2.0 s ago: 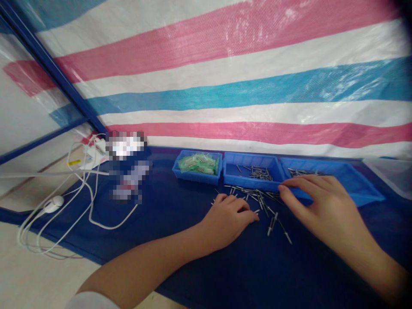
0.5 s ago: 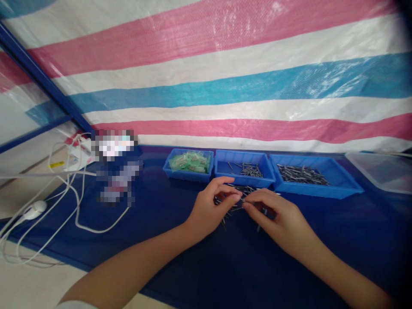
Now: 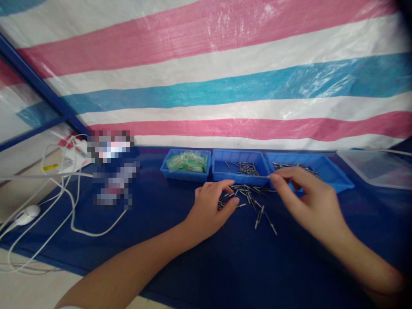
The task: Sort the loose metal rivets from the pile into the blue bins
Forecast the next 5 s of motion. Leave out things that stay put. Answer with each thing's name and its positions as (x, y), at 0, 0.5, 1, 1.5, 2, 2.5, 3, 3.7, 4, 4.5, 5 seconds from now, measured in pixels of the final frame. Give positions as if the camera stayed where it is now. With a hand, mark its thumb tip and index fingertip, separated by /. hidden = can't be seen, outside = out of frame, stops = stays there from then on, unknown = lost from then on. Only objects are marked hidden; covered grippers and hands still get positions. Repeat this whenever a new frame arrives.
metal rivet: (240, 206) (243, 214) (241, 215) (246, 200) (238, 198) (238, 199) (238, 199) (238, 199) (240, 198) hidden hidden
left hand: (238, 202)/(236, 186) (240, 215)/(238, 214) (242, 217)/(236, 213) (237, 202)/(240, 204) (235, 197)/(234, 194) (237, 199)/(237, 196) (238, 201)/(238, 197) (240, 201)/(236, 200) (239, 200)/(238, 198) (248, 228)/(247, 209) (237, 213)/(243, 211)
right hand: (275, 181)/(272, 182) (282, 175)/(280, 169) (244, 210)/(240, 209) (244, 204)/(240, 202) (241, 203)/(234, 200) (239, 205)/(233, 204) (238, 206)/(232, 207) (238, 206)/(231, 208) (243, 204)/(240, 201) (313, 162)/(309, 165) (272, 182)/(269, 176)

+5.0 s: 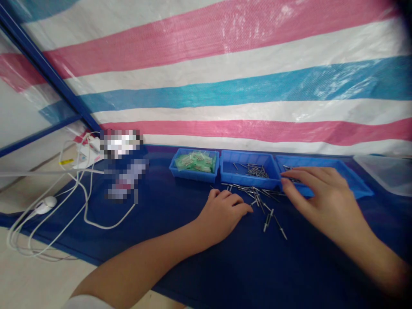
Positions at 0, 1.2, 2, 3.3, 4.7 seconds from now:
metal rivet: (252, 212) (255, 204) (318, 160) hidden hidden
metal rivet: hidden hidden hidden (250, 198) (353, 154)
left hand: (246, 214)/(253, 212) (259, 213)/(260, 212) (250, 218)/(251, 204) (249, 198)/(255, 194) (235, 202)/(237, 200)
right hand: (284, 184)/(281, 178) (259, 205)/(258, 204) (329, 165)/(326, 172) (254, 204)/(250, 204) (359, 159)/(362, 159)

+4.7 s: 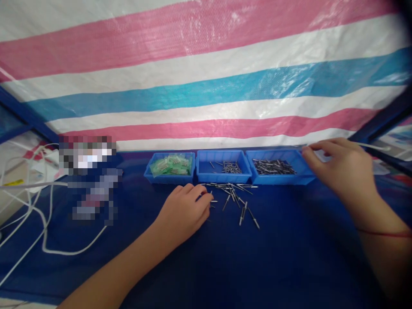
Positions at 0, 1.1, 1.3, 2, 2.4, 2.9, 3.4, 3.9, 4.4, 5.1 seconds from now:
metal rivet: hidden (215, 201) (218, 200) (220, 203) (225, 200) (283, 159) hidden hidden hidden hidden
metal rivet: hidden hidden hidden hidden hidden hidden (219, 208) (219, 207) (218, 198) (222, 205)
left hand: (208, 205)/(211, 201) (211, 203)/(210, 203) (215, 201)/(218, 200) (219, 204)/(220, 202) (219, 204)/(219, 202) (226, 226)/(227, 214) (221, 219)/(219, 215) (216, 209)/(217, 208) (212, 203)/(214, 203) (226, 215)/(226, 210)
right hand: (305, 151)/(307, 150) (226, 207)/(221, 204) (220, 212)/(215, 204) (219, 211)/(216, 215) (228, 204)/(228, 203) (286, 159)/(289, 160) (240, 189)/(237, 184) (223, 211)/(218, 208) (225, 199)/(225, 203) (226, 205)/(223, 204)

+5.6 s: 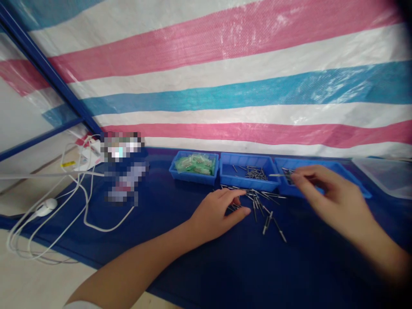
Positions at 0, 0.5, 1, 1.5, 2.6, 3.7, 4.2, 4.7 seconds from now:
metal rivet: hidden hidden hidden hidden hidden (238, 216) (243, 213) (249, 205)
left hand: (249, 213)/(247, 195) (244, 213)/(245, 207) (242, 217)/(243, 209) (240, 213)/(238, 210) (242, 205)/(240, 205) (242, 226)/(240, 214) (242, 213)/(239, 212) (249, 210)/(248, 209)
right hand: (295, 180)/(294, 179) (334, 165)/(341, 163) (258, 208)/(255, 205) (247, 215)/(242, 215) (250, 208)/(245, 211) unknown

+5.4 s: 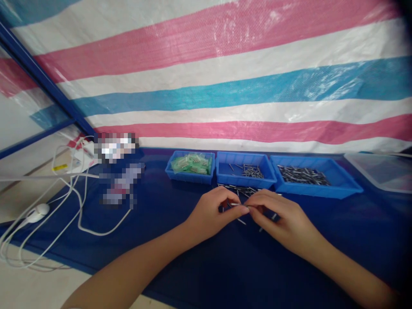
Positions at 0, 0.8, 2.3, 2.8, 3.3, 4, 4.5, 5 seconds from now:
metal rivet: (241, 221) (241, 221) (250, 204) (246, 200) (251, 198) (328, 168) hidden hidden
left hand: (248, 211)/(241, 207) (232, 220)/(234, 214) (244, 208)/(244, 209) (239, 202)/(242, 200) (242, 206)/(244, 200) (236, 214)/(237, 209) (233, 212)/(234, 211) (231, 205)/(240, 202)
right hand: (252, 208)/(246, 211) (322, 168)/(331, 171) (255, 207)/(253, 208) (250, 205)/(245, 203) (259, 200)/(258, 206) (331, 171)/(336, 172) unknown

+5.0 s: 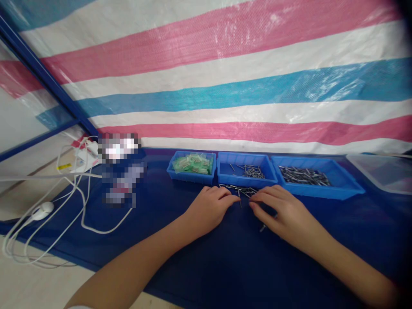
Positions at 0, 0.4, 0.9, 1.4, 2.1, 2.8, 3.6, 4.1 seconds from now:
metal rivet: hidden (237, 197) (248, 197) (244, 202) hidden hidden hidden hidden
metal rivet: hidden hidden hidden hidden hidden (242, 204) (245, 205) (256, 185)
left hand: (232, 205)/(241, 202) (235, 196)/(242, 195) (240, 202)/(248, 197) (246, 208)/(242, 207) (227, 210)/(230, 200) (242, 207)/(240, 207) (249, 212)/(247, 210) (245, 213)/(246, 199)
right hand: (251, 206)/(248, 205) (246, 208)/(241, 208) (254, 199)/(250, 200) (254, 205)/(248, 203) (296, 172)/(296, 172) (246, 211)/(241, 206) (253, 207)/(247, 206) (272, 190)/(266, 194)

